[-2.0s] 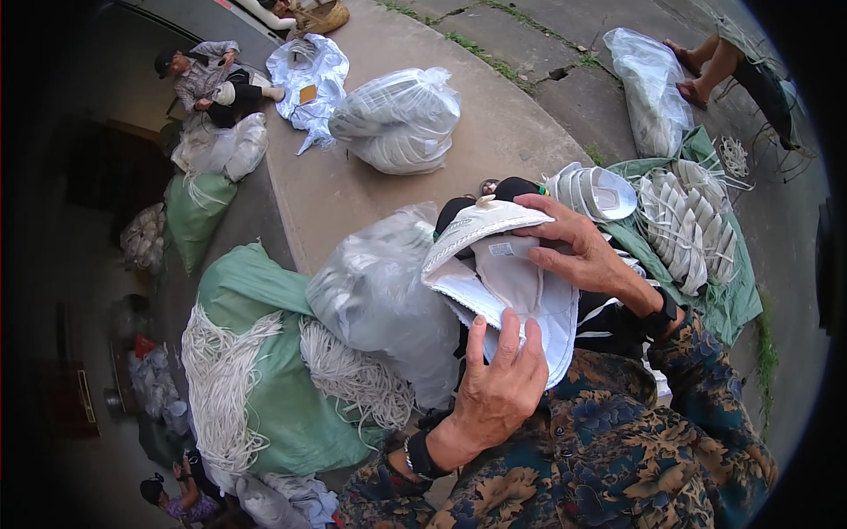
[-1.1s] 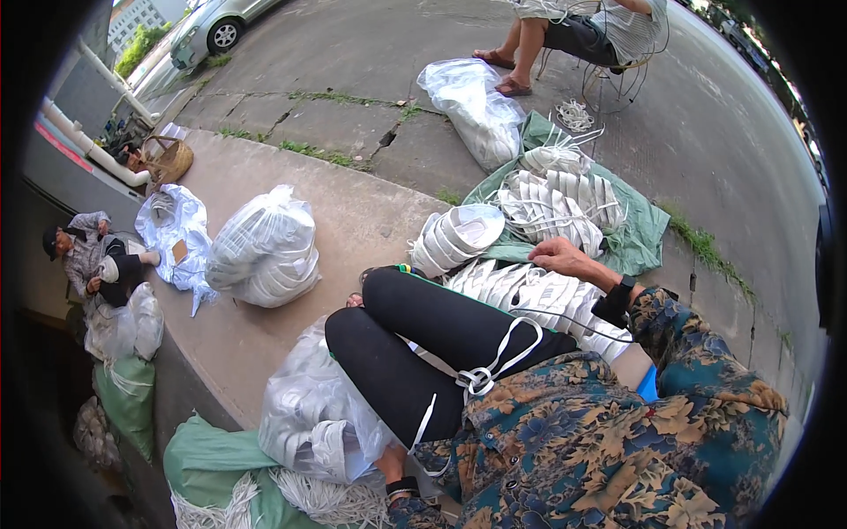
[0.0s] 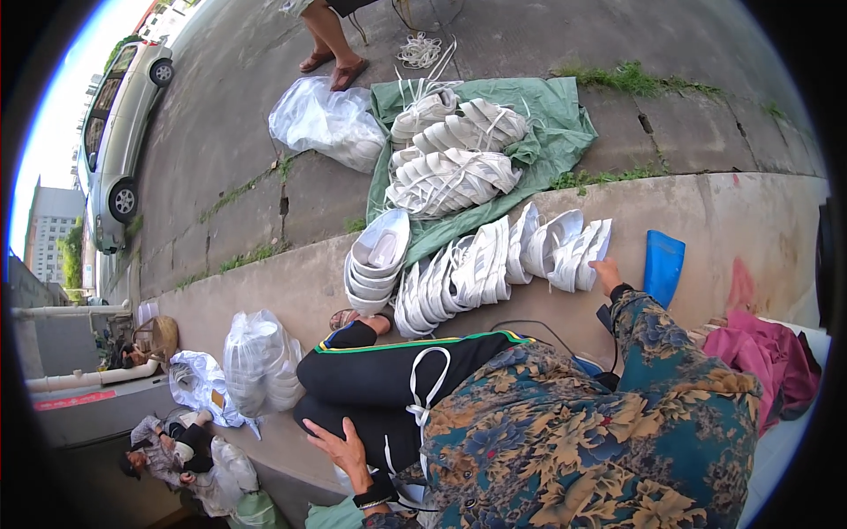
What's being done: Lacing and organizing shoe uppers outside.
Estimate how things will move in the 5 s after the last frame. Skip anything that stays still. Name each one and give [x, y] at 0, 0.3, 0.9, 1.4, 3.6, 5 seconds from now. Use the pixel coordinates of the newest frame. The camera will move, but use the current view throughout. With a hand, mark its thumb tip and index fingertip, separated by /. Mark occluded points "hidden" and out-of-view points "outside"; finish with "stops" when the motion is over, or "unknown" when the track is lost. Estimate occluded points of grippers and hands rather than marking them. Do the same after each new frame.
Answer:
partly laced white shoe upper stack: [450, 183] [450, 183] [450, 183] [445, 184] [334, 359] [367, 344]
left hand: [345, 421]/[303, 419] [347, 426]/[307, 420] [314, 441]/[315, 440] [312, 451]/[321, 453] [321, 385]/[313, 379] [379, 528]/[378, 523]
right hand: [590, 262]/[595, 258] [582, 246]/[589, 240] [482, 183]/[486, 173] [454, 164]/[457, 142] [397, 385]/[371, 401] [304, 362]/[290, 342]

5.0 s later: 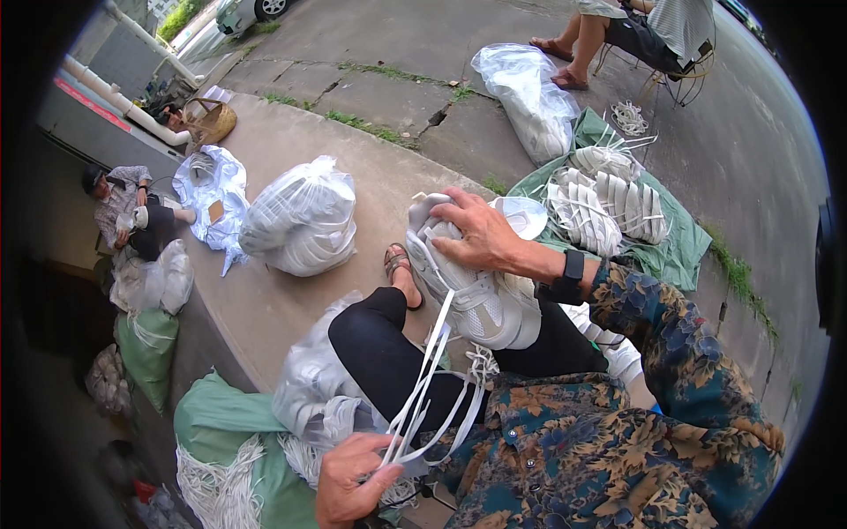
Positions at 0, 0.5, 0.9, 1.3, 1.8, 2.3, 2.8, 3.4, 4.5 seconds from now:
partly laced white shoe upper stack: [474, 280] [461, 291] [463, 291] [454, 282] [455, 280] [452, 280] [453, 278] [452, 288] [452, 288]
flat white shoelace: [426, 368] [480, 400] [480, 400] [469, 358] [454, 306] [478, 346] [374, 384] [448, 308] [455, 298]
left hand: [401, 476]/[395, 468] [467, 305]/[402, 287] [482, 306]/[408, 288] [473, 314]/[426, 301] [449, 317]/[438, 331] [501, 350]/[482, 315] [260, 519]/[291, 513] [263, 451]/[264, 450] [410, 320]/[422, 325]
right hand: [441, 245]/[438, 216] [424, 265]/[415, 247] [428, 274]/[419, 241] [426, 267]/[418, 233] [488, 288]/[486, 272] [510, 381]/[496, 370] [467, 357]/[452, 358] [650, 79]/[644, 74] [718, 237]/[716, 234]

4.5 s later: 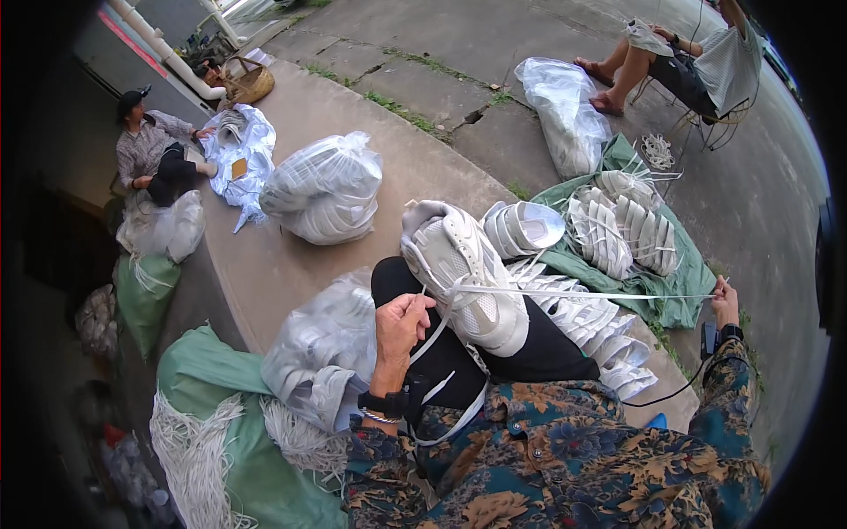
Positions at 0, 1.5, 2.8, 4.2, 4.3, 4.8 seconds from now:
flat white shoelace: [463, 290] [465, 289] [437, 310] [482, 285] stops
left hand: [422, 298]/[432, 306] [434, 290]/[432, 300] [425, 308]/[420, 301] [471, 265]/[469, 265] [468, 262]/[467, 264] [476, 266]/[479, 261]
right hand: [722, 276]/[720, 273] [487, 263]/[482, 256] [435, 296]/[434, 289] [504, 264]/[479, 256] stops

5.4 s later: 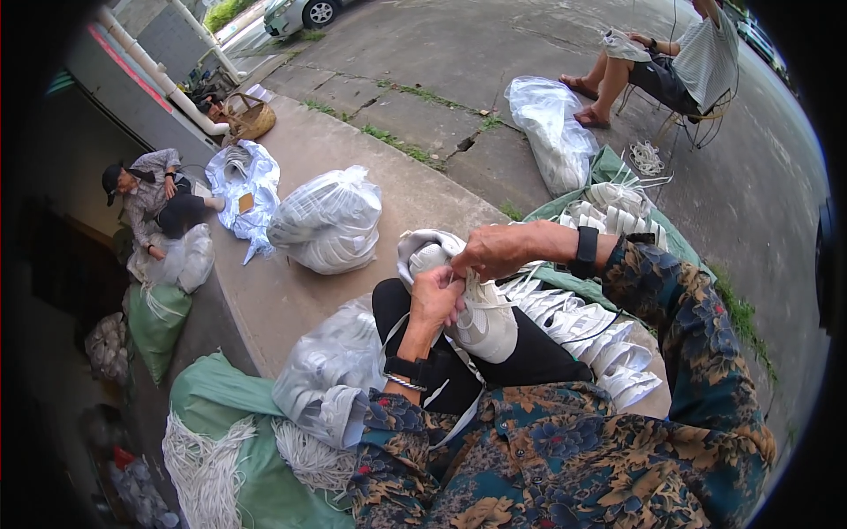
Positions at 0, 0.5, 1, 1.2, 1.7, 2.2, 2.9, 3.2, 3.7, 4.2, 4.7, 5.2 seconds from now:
flat white shoelace: [467, 298] [469, 297] [469, 298] [470, 298] [424, 311] [440, 305] [448, 305] [452, 305] [451, 304] [451, 297] stops
left hand: [464, 281]/[465, 279] [467, 279]/[470, 275] [468, 278]/[468, 281] [468, 284]/[467, 283] [357, 351]/[352, 356] [390, 319]/[389, 316] [416, 288]/[413, 274] [421, 297]/[419, 286] [421, 297]/[419, 293] [440, 312]/[431, 313] [304, 385]/[304, 385] [408, 334]/[402, 321]
right hand: [481, 277]/[468, 273] [479, 278]/[477, 274] [475, 275]/[483, 273] [471, 280]/[472, 275] [449, 281]/[448, 281] [450, 260]/[453, 274] [434, 262]/[442, 267] [433, 262]/[440, 268] [429, 266]/[431, 267] [455, 248]/[443, 244] [608, 129]/[597, 134] [549, 207]/[538, 217]

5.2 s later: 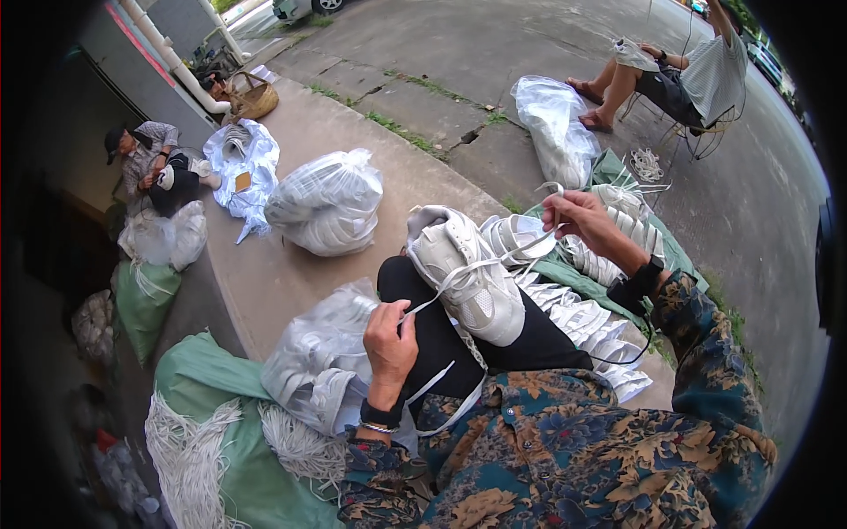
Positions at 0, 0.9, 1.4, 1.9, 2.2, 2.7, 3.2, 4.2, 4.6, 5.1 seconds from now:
flat white shoelace: [458, 274] [451, 278] [441, 278] [444, 276] [462, 269] [457, 269] [458, 276] [451, 278] [451, 279] [439, 298]
left hand: [409, 317]/[405, 304] [431, 288]/[426, 290] [387, 307]/[379, 310] [475, 292]/[450, 306] [442, 280]/[425, 282] [420, 301]/[421, 305] [290, 359]/[296, 362] [322, 353]/[332, 351] [426, 292]/[427, 296] [428, 285]/[427, 290]
right hand: [556, 197]/[545, 206] [477, 277]/[484, 267] [472, 271]/[468, 258] [484, 254]/[488, 247] [487, 238]/[482, 222] [588, 136]/[571, 131] [703, 191]/[700, 184] [477, 256]/[479, 265] [471, 251]/[478, 250] [438, 278]/[440, 272]

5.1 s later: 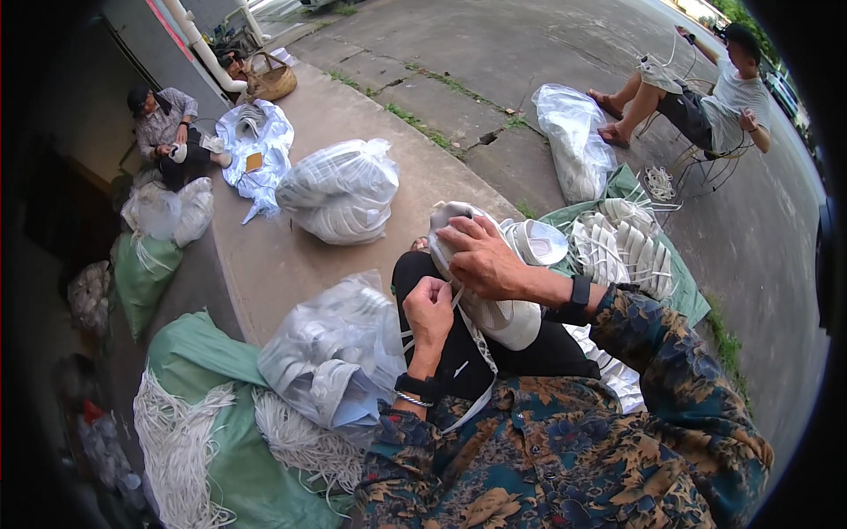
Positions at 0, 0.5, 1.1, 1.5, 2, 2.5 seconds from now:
flat white shoelace: [458, 296] [458, 305] [484, 269] [476, 280] [480, 275] [461, 283]
left hand: [447, 282]/[445, 287] [441, 286]/[443, 272] [461, 281]/[458, 260] [533, 305]/[530, 307] [472, 264]/[470, 271] [437, 279]/[433, 280]
right hand: [459, 275]/[462, 270] [456, 278]/[455, 272] [503, 250]/[510, 245] [502, 256]/[492, 247] [498, 260]/[480, 253] [485, 260]/[488, 255]

